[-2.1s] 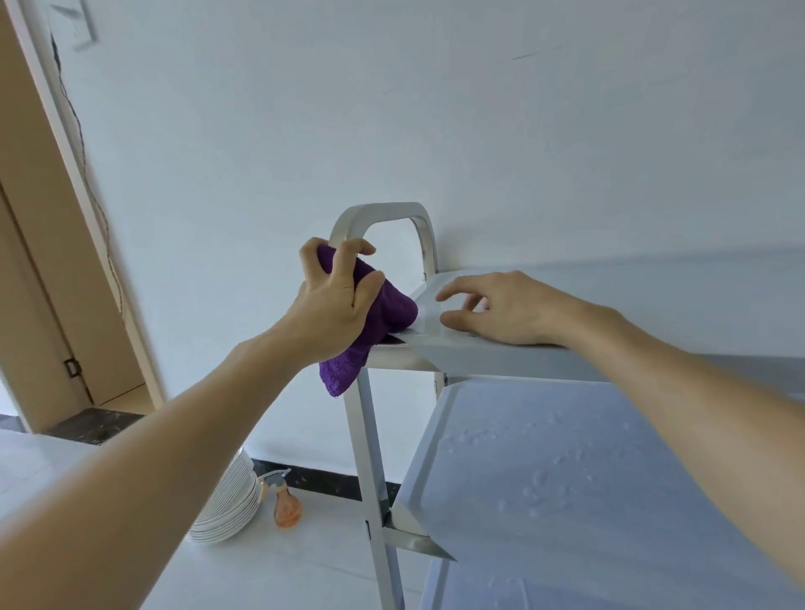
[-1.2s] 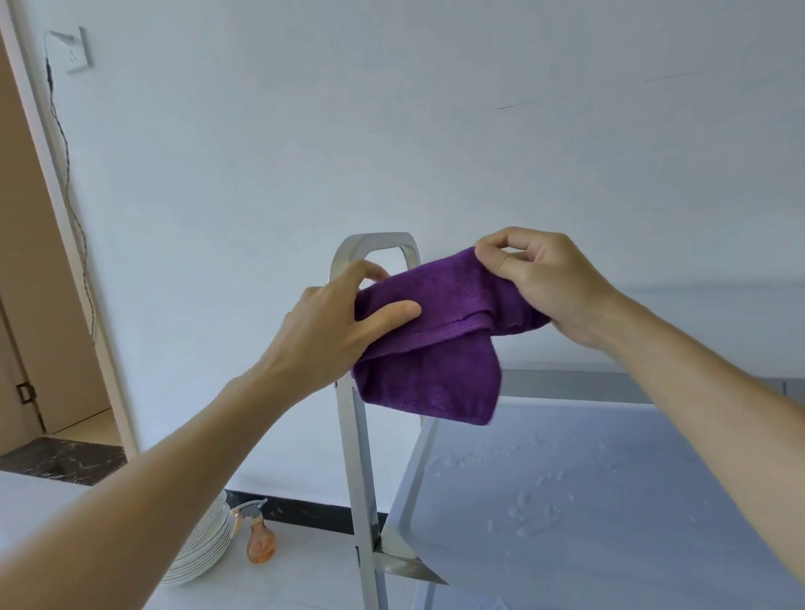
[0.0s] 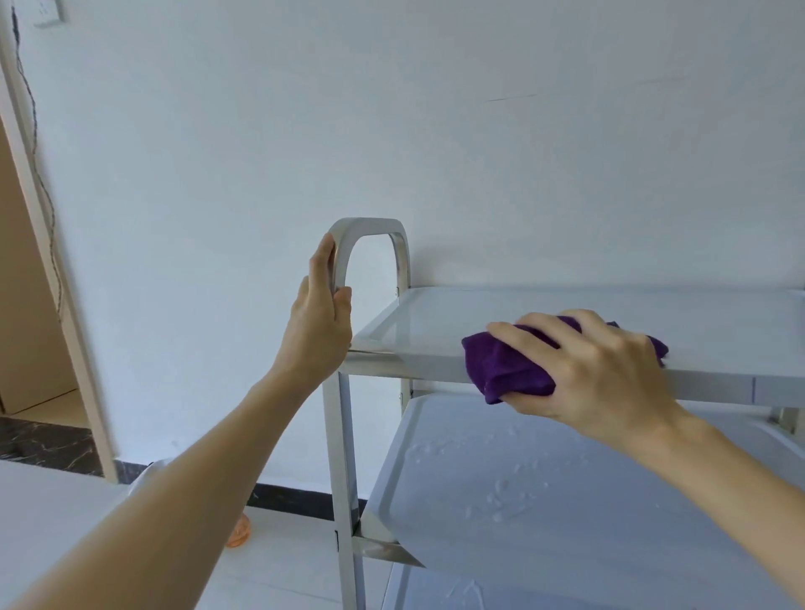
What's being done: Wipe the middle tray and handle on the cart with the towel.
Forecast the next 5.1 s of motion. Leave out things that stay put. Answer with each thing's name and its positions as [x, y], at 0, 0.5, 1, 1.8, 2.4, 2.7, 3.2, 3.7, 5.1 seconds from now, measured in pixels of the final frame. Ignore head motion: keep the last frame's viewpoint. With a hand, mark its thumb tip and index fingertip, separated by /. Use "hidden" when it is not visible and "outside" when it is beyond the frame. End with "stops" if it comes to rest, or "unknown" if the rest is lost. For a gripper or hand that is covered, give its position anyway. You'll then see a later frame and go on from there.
purple towel: [541, 355] [465, 355] [656, 364] outside outside outside outside outside outside
left hand: [340, 287]/[334, 231] [315, 289]/[310, 234] [422, 307]/[438, 276] [526, 319]/[525, 341] [530, 321]/[531, 338] [748, 322]/[736, 310] outside/[759, 354] outside outside
right hand: [503, 373]/[498, 323] [452, 383]/[435, 330] [624, 389]/[613, 329] [778, 397]/[781, 343] [782, 414]/[772, 339] outside outside outside outside

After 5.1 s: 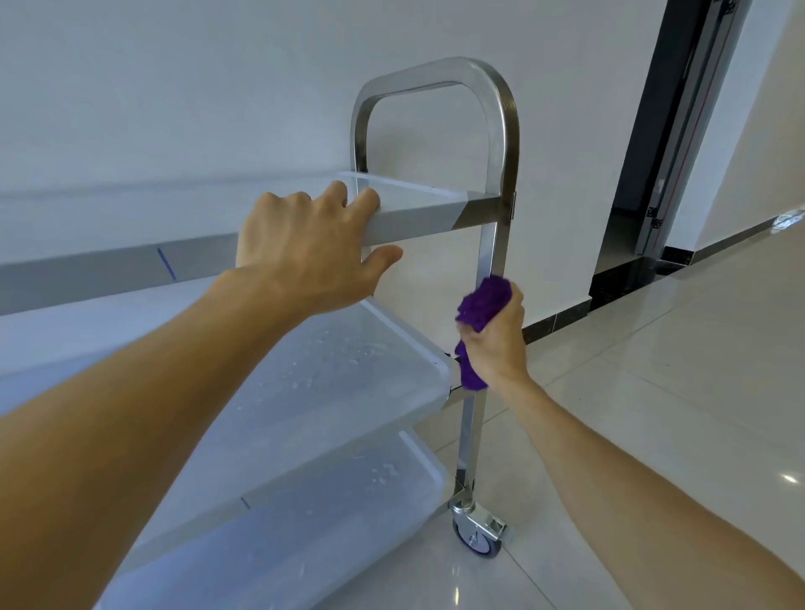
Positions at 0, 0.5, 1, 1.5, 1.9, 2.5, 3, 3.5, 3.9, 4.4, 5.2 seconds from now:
purple towel: [481, 317] [429, 393] [428, 403] [422, 408] [415, 399] [372, 413] [389, 406] [210, 487] [235, 488] [198, 493] [83, 537]
left hand: [399, 239]/[367, 196] [392, 242]/[361, 194] [290, 419]/[308, 377] [267, 448]/[275, 433] [269, 450]/[278, 433] [247, 447]/[265, 430] [115, 506]/[134, 485] [92, 512]/[128, 455] [178, 492]/[197, 447] [190, 556]/[197, 467] [72, 597]/[110, 501]
right hand: [456, 325]/[493, 285] [447, 416]/[398, 370] [440, 442]/[390, 373] [437, 461]/[391, 373] [404, 436]/[396, 379] [379, 440]/[356, 376] [382, 441]/[369, 364] [220, 523]/[185, 424] [278, 523]/[267, 408] [311, 488]/[288, 405] [277, 505]/[245, 441]

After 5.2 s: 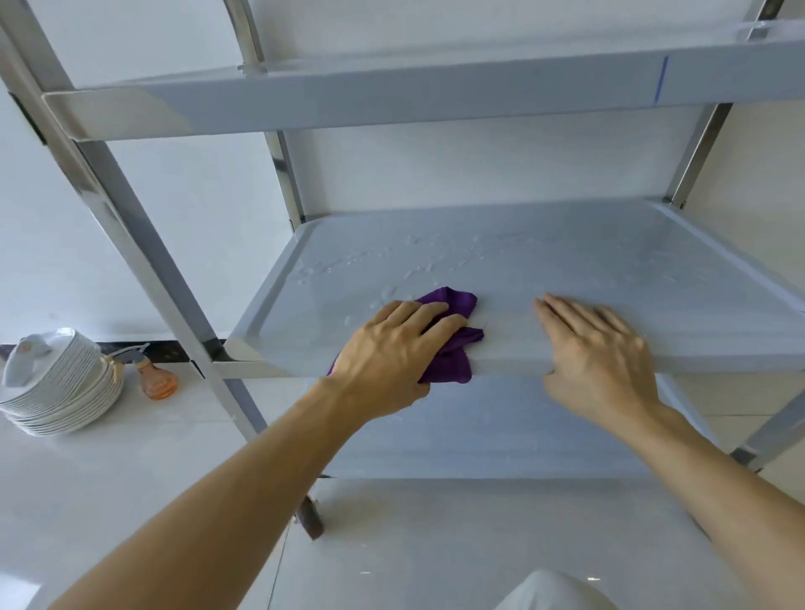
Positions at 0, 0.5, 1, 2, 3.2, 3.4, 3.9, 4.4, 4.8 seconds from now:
purple towel: [434, 337] [320, 340] [344, 339] [43, 183] [201, 328] [186, 344] [281, 304] [354, 264] [380, 299]
left hand: [423, 374]/[455, 319] [328, 386]/[339, 319] [335, 380]/[359, 318] [35, 139]/outside [216, 306]/[153, 284] [199, 317]/[141, 295] [268, 244]/[260, 248] [300, 221]/[261, 218] [329, 323]/[321, 304]
right hand: [567, 383]/[549, 316] [551, 385]/[546, 315] [430, 372]/[421, 298] [334, 389]/[330, 306] [332, 383]/[330, 309] [329, 385]/[330, 309] [345, 320]/[331, 313] [406, 240]/[408, 243] [440, 264]/[442, 267]

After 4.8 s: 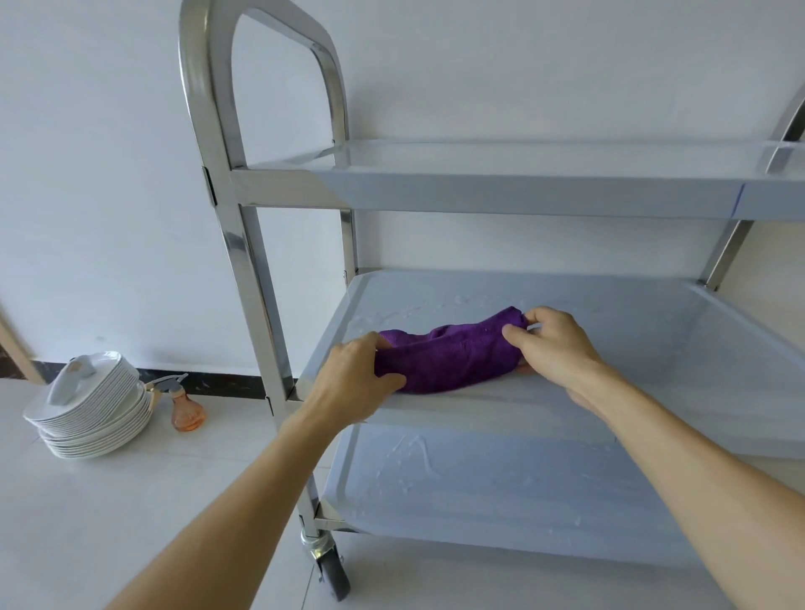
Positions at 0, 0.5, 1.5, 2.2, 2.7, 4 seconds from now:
purple towel: [447, 355] [466, 378] [492, 356] [503, 378] [492, 364] [464, 344]
left hand: [400, 373]/[392, 354] [430, 431]/[457, 426] [433, 319]/[440, 329] [408, 356]/[410, 350] [387, 349]/[382, 339] [363, 345]/[371, 337]
right hand: [503, 327]/[504, 329] [553, 371]/[547, 359] [545, 318]/[535, 323] [456, 364]/[463, 336] [438, 359]/[446, 334] [436, 342]/[426, 321]

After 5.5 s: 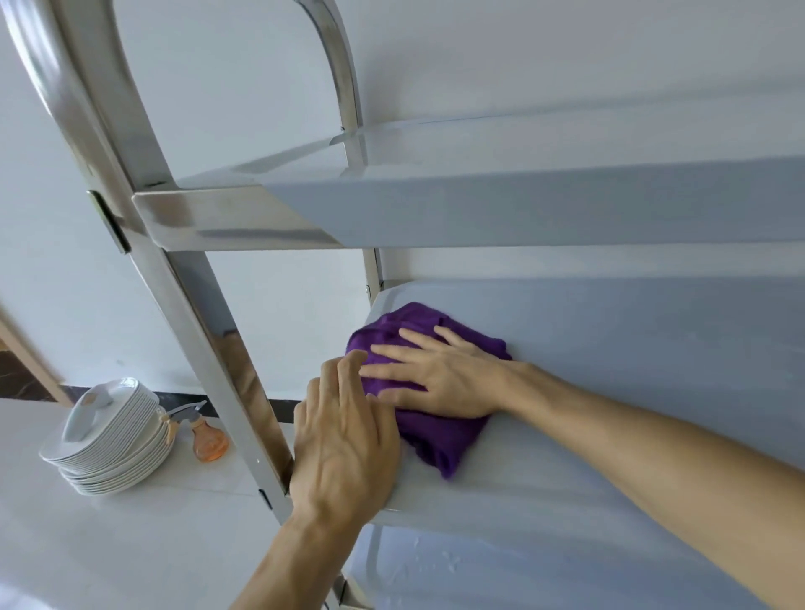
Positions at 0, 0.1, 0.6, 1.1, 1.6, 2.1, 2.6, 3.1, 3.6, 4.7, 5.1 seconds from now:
purple towel: [425, 375] [466, 387] [504, 428] [525, 433] [396, 441] [394, 358] [474, 322] [559, 349] [547, 347] [672, 414] outside
left hand: [371, 399]/[368, 360] [370, 400]/[366, 361] [358, 389]/[369, 361] [457, 375]/[478, 368] [467, 439]/[447, 382] [445, 327]/[416, 308] [537, 308]/[511, 289] [538, 331]/[534, 301] [498, 342]/[490, 322] [497, 346]/[492, 315] [495, 345]/[490, 315]
right hand: [382, 395]/[361, 366] [432, 399]/[403, 371] [456, 436]/[434, 377] [640, 385]/[634, 354] [627, 388]/[627, 352] [629, 400]/[621, 350] [628, 396]/[624, 348] [620, 395]/[624, 354] [550, 315]/[541, 310] [616, 398]/[592, 348] [772, 346]/[777, 321]

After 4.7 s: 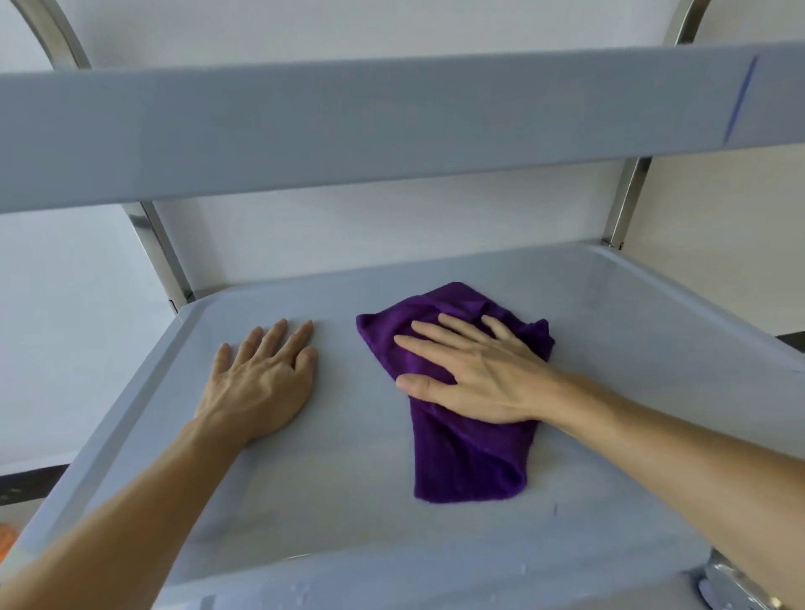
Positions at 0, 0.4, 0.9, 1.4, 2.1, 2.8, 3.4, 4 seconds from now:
purple towel: [463, 384] [600, 321] [523, 436] [631, 362] [675, 327] [533, 290] [674, 329] [763, 393]
left hand: [307, 347]/[305, 314] [306, 347]/[305, 314] [304, 347]/[303, 316] [311, 344]/[312, 325] [538, 364]/[511, 323] [550, 350]/[538, 303] [535, 352]/[523, 312] [536, 350]/[523, 316]
right hand: [406, 381]/[398, 332] [544, 303]/[551, 281] [458, 425]/[418, 392] [573, 334]/[570, 305] [631, 300]/[629, 279] [491, 284]/[479, 264] [628, 306]/[622, 285] [761, 388]/[707, 377]

